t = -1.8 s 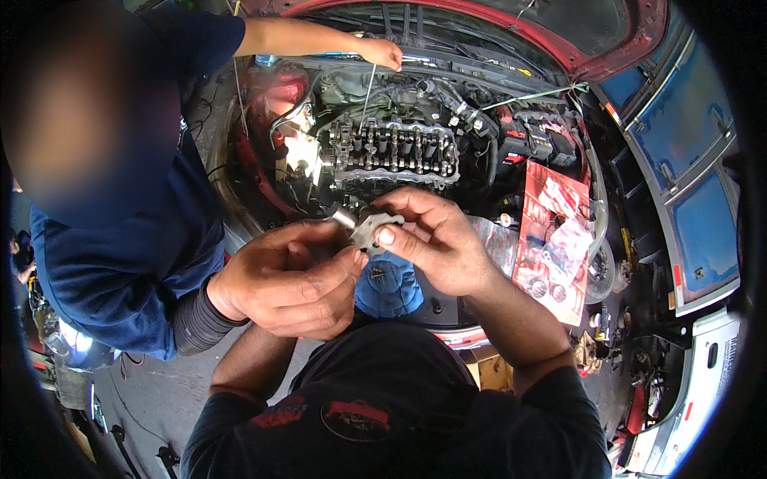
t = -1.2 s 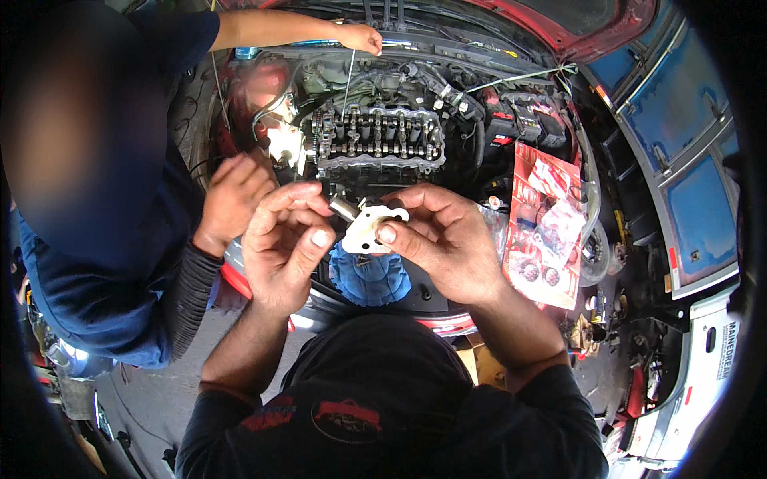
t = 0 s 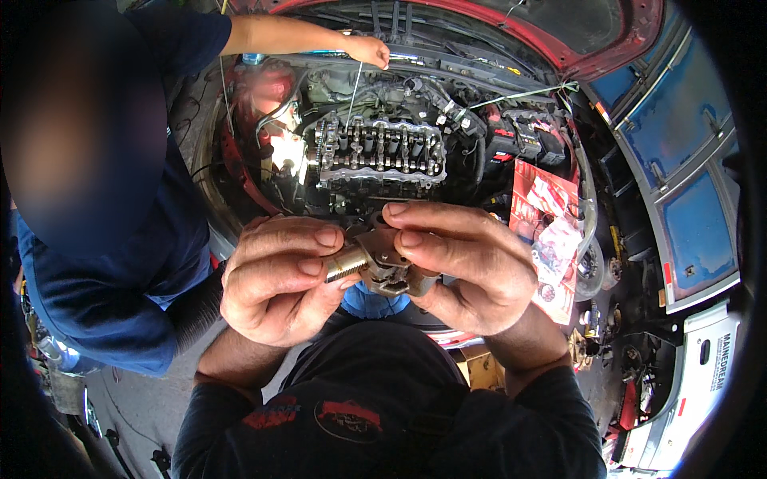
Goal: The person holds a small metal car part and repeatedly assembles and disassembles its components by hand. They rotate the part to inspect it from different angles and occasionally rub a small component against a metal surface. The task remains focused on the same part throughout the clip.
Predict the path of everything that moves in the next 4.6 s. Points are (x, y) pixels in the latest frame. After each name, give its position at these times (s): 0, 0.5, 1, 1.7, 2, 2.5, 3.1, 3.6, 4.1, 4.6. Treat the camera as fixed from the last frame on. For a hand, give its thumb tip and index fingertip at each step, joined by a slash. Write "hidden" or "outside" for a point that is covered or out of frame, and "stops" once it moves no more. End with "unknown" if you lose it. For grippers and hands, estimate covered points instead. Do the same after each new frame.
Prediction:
metal timing chain tensioner: (382, 260) (386, 244) (389, 237) (370, 266) (364, 260) (337, 243) (329, 218) (333, 225) (330, 223) (328, 236)
left hand: (354, 274)/(309, 266) (360, 263)/(327, 189) (357, 243)/(335, 184) (317, 183)/(388, 223) (255, 188)/(384, 232) (179, 259)/(346, 203) (193, 196)/(323, 178) (205, 193)/(325, 187) (205, 190)/(316, 189) (214, 197)/(300, 209)
right hand: (405, 285)/(398, 238) (404, 258)/(408, 213) (397, 263)/(422, 210) (390, 275)/(384, 258) (382, 275)/(388, 279) (366, 277)/(361, 271) (349, 252)/(353, 230) (356, 252)/(352, 236) (348, 252)/(346, 237) (343, 272)/(349, 254)

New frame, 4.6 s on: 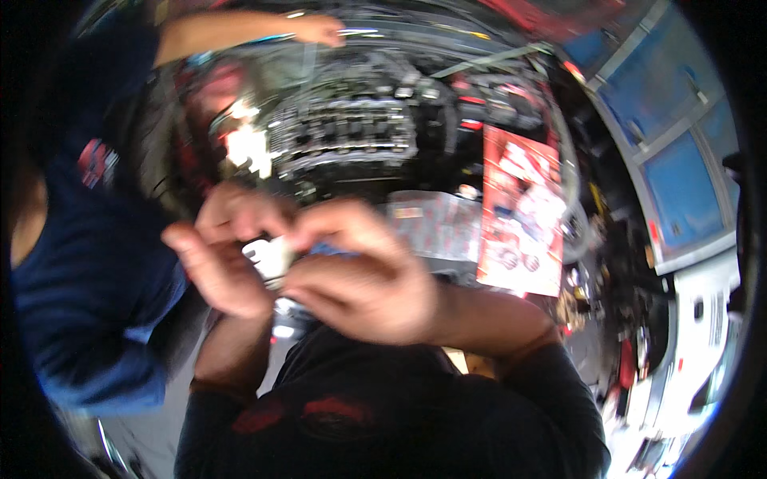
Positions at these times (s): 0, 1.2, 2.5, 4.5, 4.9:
metal timing chain tensioner: (270, 257) (465, 250) (498, 192) (417, 112) (396, 88)
left hand: (149, 239)/(239, 230) (462, 169)/(467, 221) (383, 51)/(468, 135) (366, 36)/(412, 69) (346, 26)/(388, 51)
right hand: (295, 292)/(294, 276) (484, 299)/(515, 278) (478, 231)/(513, 216) (465, 219)/(492, 173) (452, 219)/(469, 172)

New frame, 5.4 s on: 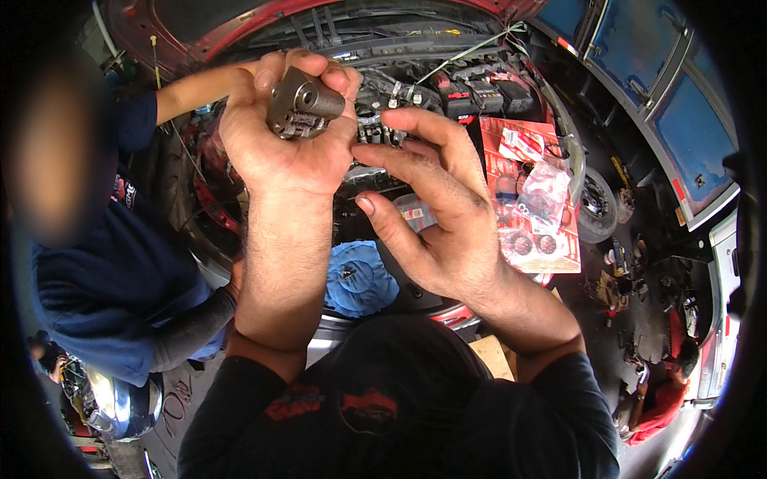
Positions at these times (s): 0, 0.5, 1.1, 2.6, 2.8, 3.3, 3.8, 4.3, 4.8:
metal timing chain tensioner: (303, 104) (289, 119) (292, 108) (307, 178) (309, 181) (349, 175) (358, 306) (338, 343) (296, 425)
left hand: (240, 65)/(262, 82) (245, 60)/(243, 92) (242, 69)/(248, 91) (127, 194)/(234, 164) (149, 165)/(249, 160) (233, 143)/(313, 150) (329, 270)/(354, 295) (310, 310)/(341, 316) (303, 444)/(311, 441)
right hand: (373, 203)/(367, 152) (367, 218)/(363, 164) (363, 215)/(359, 157) (353, 214)/(363, 137) (343, 221)/(343, 170) (333, 186)/(331, 182) (353, 310)/(365, 294) (327, 356)/(315, 331) (283, 416)/(291, 430)

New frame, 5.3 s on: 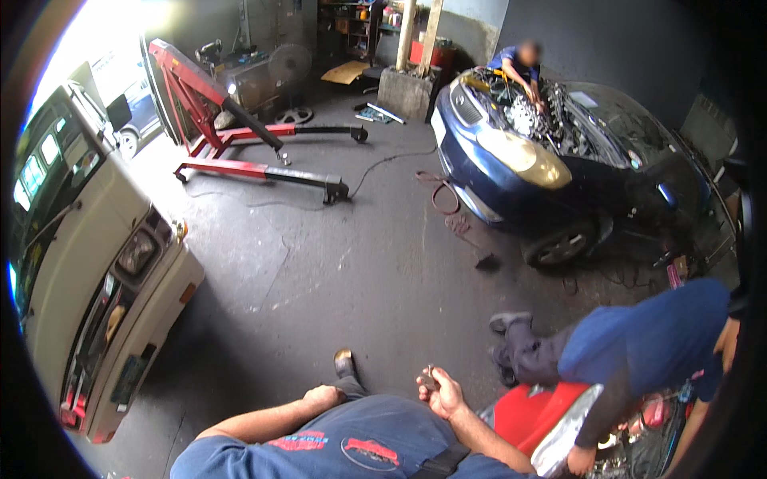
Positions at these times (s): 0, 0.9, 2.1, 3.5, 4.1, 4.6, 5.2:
metal timing chain tensioner: (428, 381) (408, 142) (391, 63) (310, 44) (283, 60) stops
left hand: (343, 399)/(341, 398) (345, 181)/(346, 193) (386, 58)/(385, 62) (310, 42)/(310, 44) (284, 58)/(283, 61) stops
right hand: (435, 368)/(428, 370) (411, 137)/(405, 140) (391, 60)/(390, 64) (307, 43)/(308, 45) (280, 59)/(282, 61) stops

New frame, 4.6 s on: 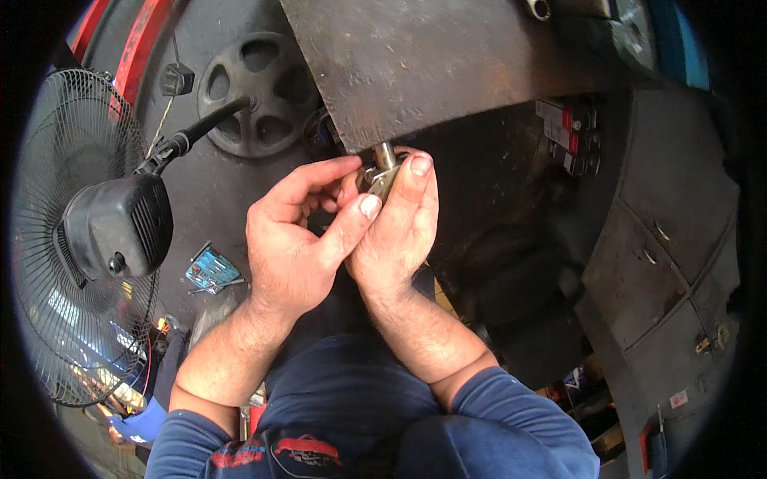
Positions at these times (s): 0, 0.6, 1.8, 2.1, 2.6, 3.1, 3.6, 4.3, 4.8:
left hand: (369, 204)/(356, 167) (362, 215)/(357, 171) (370, 203)/(361, 161) (377, 209)/(371, 171) (375, 209)/(364, 171) (372, 202)/(361, 166) (360, 185)/(357, 152) (356, 196)/(332, 179) (357, 190)/(329, 177)
right hand: (419, 156)/(379, 165) (420, 159)/(377, 160) (429, 153)/(382, 149) (405, 171)/(388, 157) (430, 165)/(384, 154) (401, 173)/(385, 152) (382, 161)/(377, 139) (381, 165)/(369, 143) (387, 153)/(379, 131)

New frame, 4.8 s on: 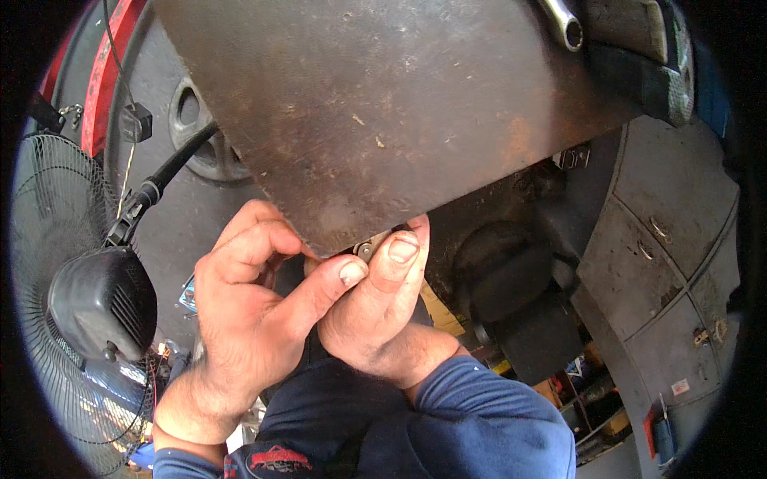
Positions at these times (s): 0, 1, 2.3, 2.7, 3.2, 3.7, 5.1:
metal timing chain tensioner: (373, 247) (383, 239) (390, 234) (384, 233) (390, 264) (423, 473) outside
left hand: (348, 270)/(314, 257) (354, 266)/(321, 244) (372, 259)/(314, 251) (370, 253)/(318, 252) (377, 302)/(350, 259) outside/(396, 478) outside
right hand: (379, 227)/(365, 185) (413, 240)/(383, 172) (427, 214)/(355, 178) (423, 215)/(363, 156) (429, 224)/(372, 260) (450, 453)/(403, 478) outside

